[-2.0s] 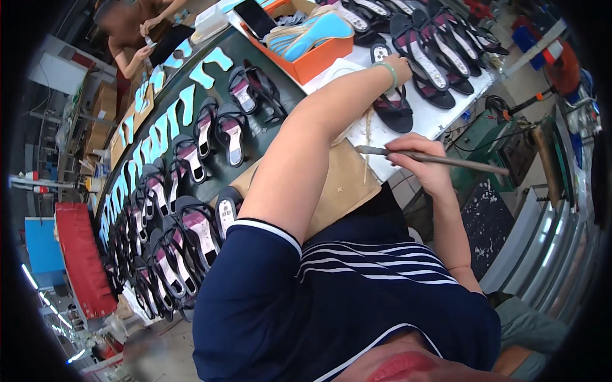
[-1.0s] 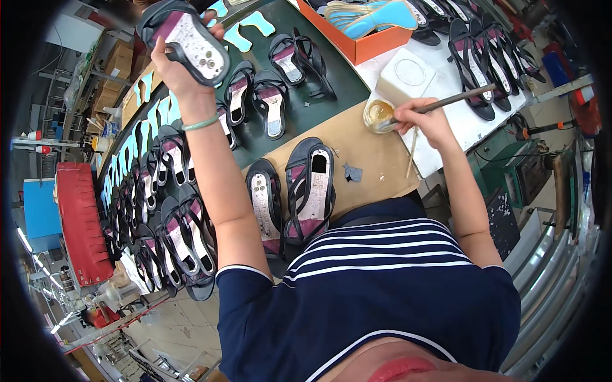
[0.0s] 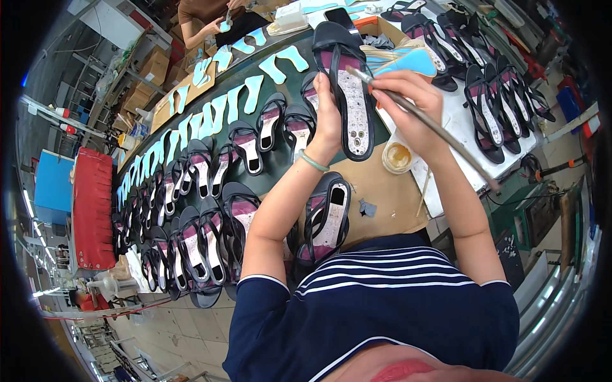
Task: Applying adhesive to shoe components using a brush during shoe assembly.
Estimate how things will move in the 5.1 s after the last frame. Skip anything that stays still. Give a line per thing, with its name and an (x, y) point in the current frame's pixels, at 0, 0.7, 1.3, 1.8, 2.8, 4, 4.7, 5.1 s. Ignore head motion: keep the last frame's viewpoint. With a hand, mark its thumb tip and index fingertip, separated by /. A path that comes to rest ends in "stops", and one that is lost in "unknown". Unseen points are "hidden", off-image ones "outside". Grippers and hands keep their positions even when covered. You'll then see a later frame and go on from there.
long-handled glue brush: (423, 118) (407, 134) (404, 136) (406, 137) (414, 138) (425, 116) (445, 64) (449, 91)
black strappy sandal with purple and white insole: (346, 91) (359, 100) (357, 101) (352, 99) (351, 98) (365, 104) (367, 104) (358, 100)
left hand: (320, 73)/(347, 74) (330, 82)/(366, 79) (328, 85)/(364, 83) (327, 84)/(349, 80) (325, 83)/(344, 79) (337, 86)/(374, 83) (333, 82)/(373, 79) (322, 81)/(364, 75)
right hand: (381, 94)/(379, 84) (366, 94)/(364, 82) (370, 97)/(369, 86) (381, 100)/(382, 90) (378, 97)/(381, 88) (373, 88)/(373, 77) (387, 78)/(386, 70) (386, 93)/(388, 89)

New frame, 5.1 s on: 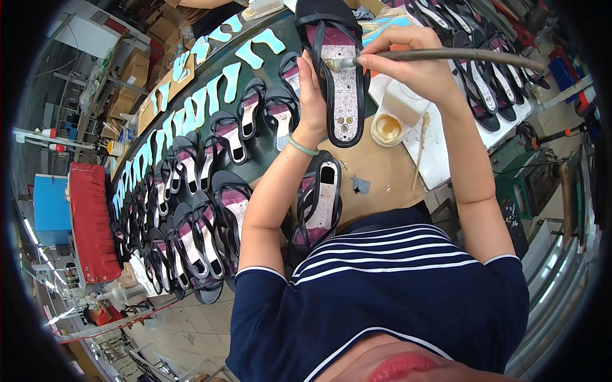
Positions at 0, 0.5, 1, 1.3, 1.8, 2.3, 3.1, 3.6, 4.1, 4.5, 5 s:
long-handled glue brush: (435, 54) (417, 128) (422, 122) (407, 66) (354, 66) (349, 55) (370, 39) (382, 36) (384, 34) (391, 33) (396, 42)
black strappy sandal with purple and white insole: (337, 72) (316, 68) (311, 67) (319, 71) (339, 90) (346, 95) (352, 99) (358, 100) (358, 103) (361, 102) (359, 96)
left hand: (295, 56)/(340, 45) (272, 55)/(316, 38) (268, 55)/(312, 42) (281, 53)/(326, 41) (302, 50)/(348, 51) (324, 58)/(354, 65) (329, 56)/(365, 61) (335, 59)/(369, 65) (336, 60)/(372, 68) (340, 61)/(376, 71) (332, 61)/(370, 73)
right hand: (365, 61)/(367, 57) (357, 103)/(364, 101) (369, 122)/(371, 117) (370, 106)/(365, 100) (364, 100)/(346, 102) (369, 92)/(346, 98) (383, 70)/(363, 71) (392, 61)/(374, 62) (396, 60)/(380, 63) (401, 63)/(387, 68) (380, 69)/(373, 72)

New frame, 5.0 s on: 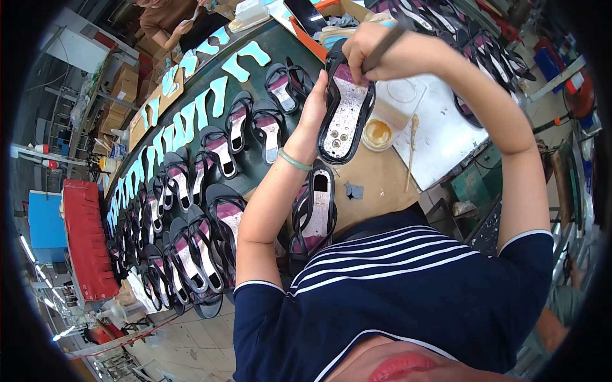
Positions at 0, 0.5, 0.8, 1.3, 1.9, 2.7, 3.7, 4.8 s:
long-handled glue brush: (382, 48) (488, 31) (458, 22) (392, 25) (372, 17) (496, 63) (441, 105) (470, 95)
black strappy sandal with purple and white insole: (348, 103) (332, 83) (327, 75) (336, 77) (335, 79) (333, 79) (334, 77) (290, 64)
left hand: (321, 69)/(358, 79) (293, 68)/(335, 59) (289, 65)/(325, 52) (301, 67)/(338, 57) (300, 67)/(341, 61) (300, 63)/(346, 61) (303, 65)/(340, 60) (244, 49)/(289, 35)
right hand: (368, 75)/(362, 78) (487, 12)/(470, 19) (449, 26)/(425, 19) (368, 62)/(368, 51) (368, 53)/(365, 54) (513, 56)/(477, 45) (405, 96)/(400, 83) (464, 88)/(451, 79)

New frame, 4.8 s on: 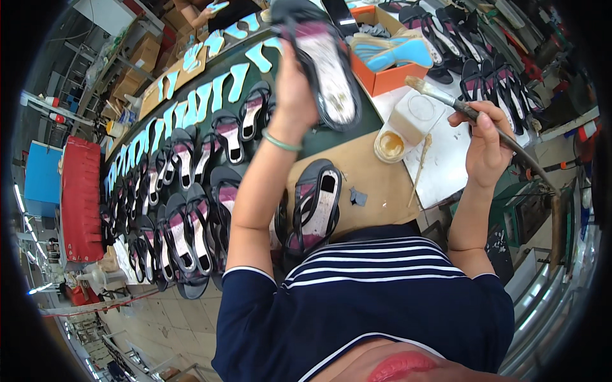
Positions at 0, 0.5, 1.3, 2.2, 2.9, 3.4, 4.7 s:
long-handled glue brush: (488, 124) (381, 178) (358, 174) (402, 86) (429, 72) (330, 105) (367, 87)
black strappy sandal with purple and white insole: (320, 62) (90, 137) (223, 95) (340, 113) (340, 91) (346, 92) (324, 79)
small grey patch: (358, 197) (358, 197) (359, 198) (370, 134) (384, 81) (356, 139) (348, 122)
left hand: (278, 39)/(324, 34) (43, 160)/(50, 110) (191, 74)/(217, 61) (313, 84)/(360, 100) (312, 64)/(362, 81) (331, 66)/(366, 88) (293, 55)/(336, 59)
right hand: (483, 117)/(472, 106) (391, 188)/(388, 185) (367, 199)/(372, 192) (375, 126)/(377, 122) (394, 78)/(398, 76) (358, 128)/(354, 125) (358, 126)/(363, 118)

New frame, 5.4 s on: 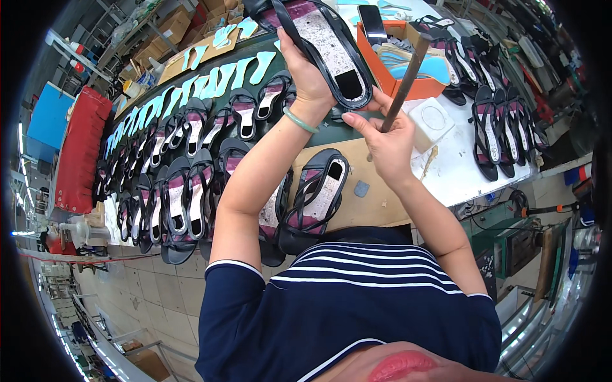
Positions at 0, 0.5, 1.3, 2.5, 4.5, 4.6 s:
long-handled glue brush: (400, 98) (413, 112) (405, 117) (73, 184) (131, 239) (135, 238)
black strappy sandal with purple and white insole: (320, 46) (317, 62) (228, 128) (164, 318) (109, 223) (113, 223)
left hand: (276, 32)/(328, 21) (263, 45)/(326, 30) (192, 113)/(242, 97) (172, 324)/(171, 304) (111, 219)/(116, 212) (115, 219)/(121, 212)
right hand: (348, 117)/(364, 89) (354, 131)/(363, 108) (387, 147)/(388, 142) (51, 157)/(71, 181) (132, 250)/(133, 244) (136, 250)/(136, 242)

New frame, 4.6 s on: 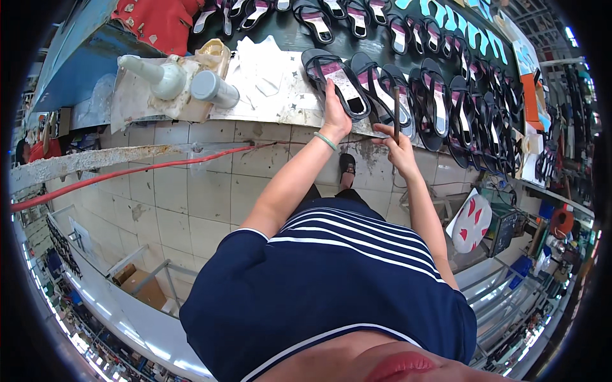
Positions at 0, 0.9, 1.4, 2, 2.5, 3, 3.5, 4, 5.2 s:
long-handled glue brush: (397, 124) (382, 108) (330, 113) (444, 126) (417, 118) (399, 101) (333, 97) (361, 121) (505, 175)
black strappy sandal with purple and white insole: (337, 84) (339, 85) (298, 82) (262, 78) (262, 79) (270, 75) stops
black strappy sandal with purple and white insole: (374, 88) (374, 88) (374, 88) (374, 88) (374, 88) (381, 91) (323, 78) (311, 85) (311, 85)
left hand: (329, 78)/(348, 74) (312, 84)/(332, 78) (273, 74)/(302, 75) (239, 75)/(264, 73) (235, 87)/(250, 87) (350, 104)/(359, 109) (299, 82)/(316, 80) (282, 102)/(288, 97) (495, 168)/(487, 165)
right hand: (387, 141)/(378, 128) (374, 129)/(369, 105) (335, 133)/(322, 109) (428, 134)/(423, 129) (409, 126)/(406, 120) (389, 127)/(405, 110) (326, 120)/(344, 104) (363, 136)/(367, 128) (512, 167)/(501, 164)

